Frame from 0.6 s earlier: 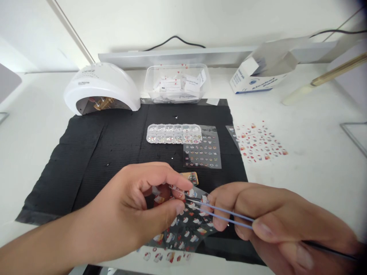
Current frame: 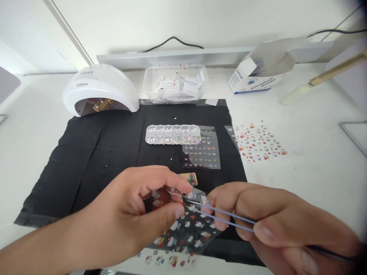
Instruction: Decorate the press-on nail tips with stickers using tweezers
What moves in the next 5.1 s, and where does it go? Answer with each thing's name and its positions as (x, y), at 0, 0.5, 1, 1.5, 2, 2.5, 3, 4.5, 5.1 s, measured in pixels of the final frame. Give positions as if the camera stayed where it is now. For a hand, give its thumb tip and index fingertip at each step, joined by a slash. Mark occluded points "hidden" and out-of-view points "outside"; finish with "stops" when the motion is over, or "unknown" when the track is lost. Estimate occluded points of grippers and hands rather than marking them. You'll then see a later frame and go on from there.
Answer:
blue tweezers: (275, 235) (273, 227) (273, 227) (274, 226) (273, 226) (273, 228) (272, 228) (237, 187) (235, 182)
clear sticker sheet with white and red cartoon stickers: (179, 226) (180, 220) (182, 220) (184, 216) (187, 214) (188, 214) (187, 226) (145, 130) (145, 130)
left hand: (183, 204)/(193, 201) (181, 207)/(192, 205) (181, 206)/(193, 205) (181, 208)/(193, 206) (181, 208)/(193, 210) (179, 208)/(193, 213) (186, 217)/(192, 217) (161, 184)/(162, 163) (167, 187)/(162, 177)
right hand: (285, 257)/(258, 240) (291, 250)/(257, 238) unknown

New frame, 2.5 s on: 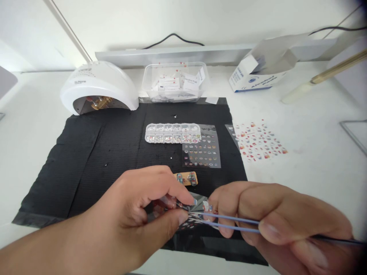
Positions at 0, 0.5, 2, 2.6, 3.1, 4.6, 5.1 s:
blue tweezers: (275, 229) (274, 229) (238, 187) (235, 181) (231, 181) (245, 176) (249, 171)
clear sticker sheet with white and red cartoon stickers: (188, 213) (186, 225) (144, 129) stops
left hand: (179, 208)/(193, 213) (186, 216)/(191, 217) (161, 184)/(161, 163) (167, 186)/(161, 176) (165, 183)/(161, 179) (167, 183)/(167, 186) (166, 183)/(164, 186)

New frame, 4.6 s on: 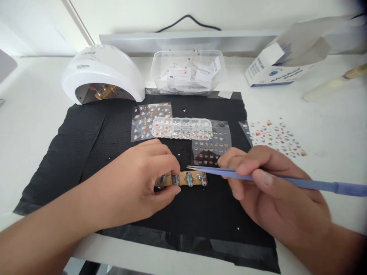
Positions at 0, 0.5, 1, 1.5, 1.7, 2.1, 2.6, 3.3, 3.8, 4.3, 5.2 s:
blue tweezers: (278, 180) (283, 175) (285, 174) (286, 175) (287, 176) (287, 176) (289, 177) (291, 178) (292, 178) (291, 178) (295, 180)
left hand: (175, 181)/(175, 184) (175, 181)/(173, 184) (175, 181)/(175, 184) (176, 182)/(179, 183) (175, 183)/(181, 185) (174, 181)/(176, 180) (175, 181)/(179, 186) (173, 180)/(175, 178) (174, 180)/(175, 178) (174, 182)/(175, 168) (146, 126)/(147, 113)
right hand: (252, 166)/(242, 177) (267, 162)/(253, 170) (262, 161)/(248, 169) (262, 162)/(250, 170) (263, 163)/(249, 171) (263, 162)/(249, 170) (261, 163)/(246, 171) (265, 164)/(251, 172) (266, 165)/(251, 174) (267, 164)/(252, 173) (274, 159)/(252, 163)

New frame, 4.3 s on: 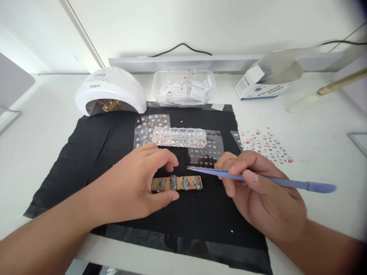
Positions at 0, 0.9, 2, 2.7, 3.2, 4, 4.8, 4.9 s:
blue tweezers: (263, 180) (268, 182) hidden hidden hidden hidden (270, 227) (267, 227)
clear sticker sheet with white and red cartoon stickers: (151, 131) (153, 126) (180, 209) (187, 200) (184, 190) (188, 201) (185, 205) (184, 205)
left hand: (172, 186)/(172, 173) (148, 136)/(148, 124) (150, 176)/(159, 180) (162, 183)/(171, 168) (172, 185)/(178, 169) (173, 185)/(181, 178) (172, 184)/(182, 183) (171, 184)/(181, 186)
right hand: (246, 169)/(234, 176) (250, 164)/(236, 168) unknown

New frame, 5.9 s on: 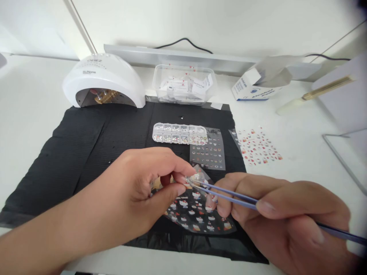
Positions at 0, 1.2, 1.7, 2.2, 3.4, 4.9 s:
blue tweezers: (280, 212) (278, 214) (280, 218) (278, 211) (278, 199) (241, 190)
clear sticker sheet with white and red cartoon stickers: (196, 202) (197, 209) (191, 216) (161, 144) (157, 142) (157, 142)
left hand: (182, 181)/(196, 187) (183, 187)/(196, 196) (177, 191)/(195, 194) (145, 126)/(149, 116) (155, 188)/(164, 173) (164, 188)/(164, 175)
right hand: (310, 218)/(268, 217) (306, 230)/(272, 221) (289, 222)/(270, 219) (270, 198)/(258, 211) (252, 179)/(240, 191) (219, 179)/(209, 188)

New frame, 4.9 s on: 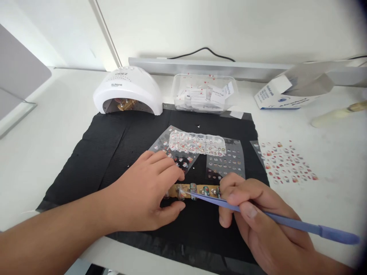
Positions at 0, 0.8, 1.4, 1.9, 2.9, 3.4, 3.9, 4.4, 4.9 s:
blue tweezers: (270, 216) (262, 215) (256, 208) (257, 209) (260, 210) (274, 205) (277, 188) (282, 187) (282, 181)
left hand: (179, 198)/(179, 184) (181, 196)/(176, 190) (180, 195)/(175, 190) (180, 196)/(175, 191) (178, 202)/(180, 204) (172, 192)/(181, 200) (171, 189)/(187, 196) (171, 189)/(186, 199) (159, 169)/(168, 173)
right hand: (242, 199)/(230, 208) (242, 199)/(228, 207) (236, 191)/(224, 201) (235, 193)/(224, 202) (232, 193)/(222, 202) (253, 183)/(240, 194) (260, 169)/(248, 175) (273, 170)/(259, 178) (273, 166)/(258, 172)

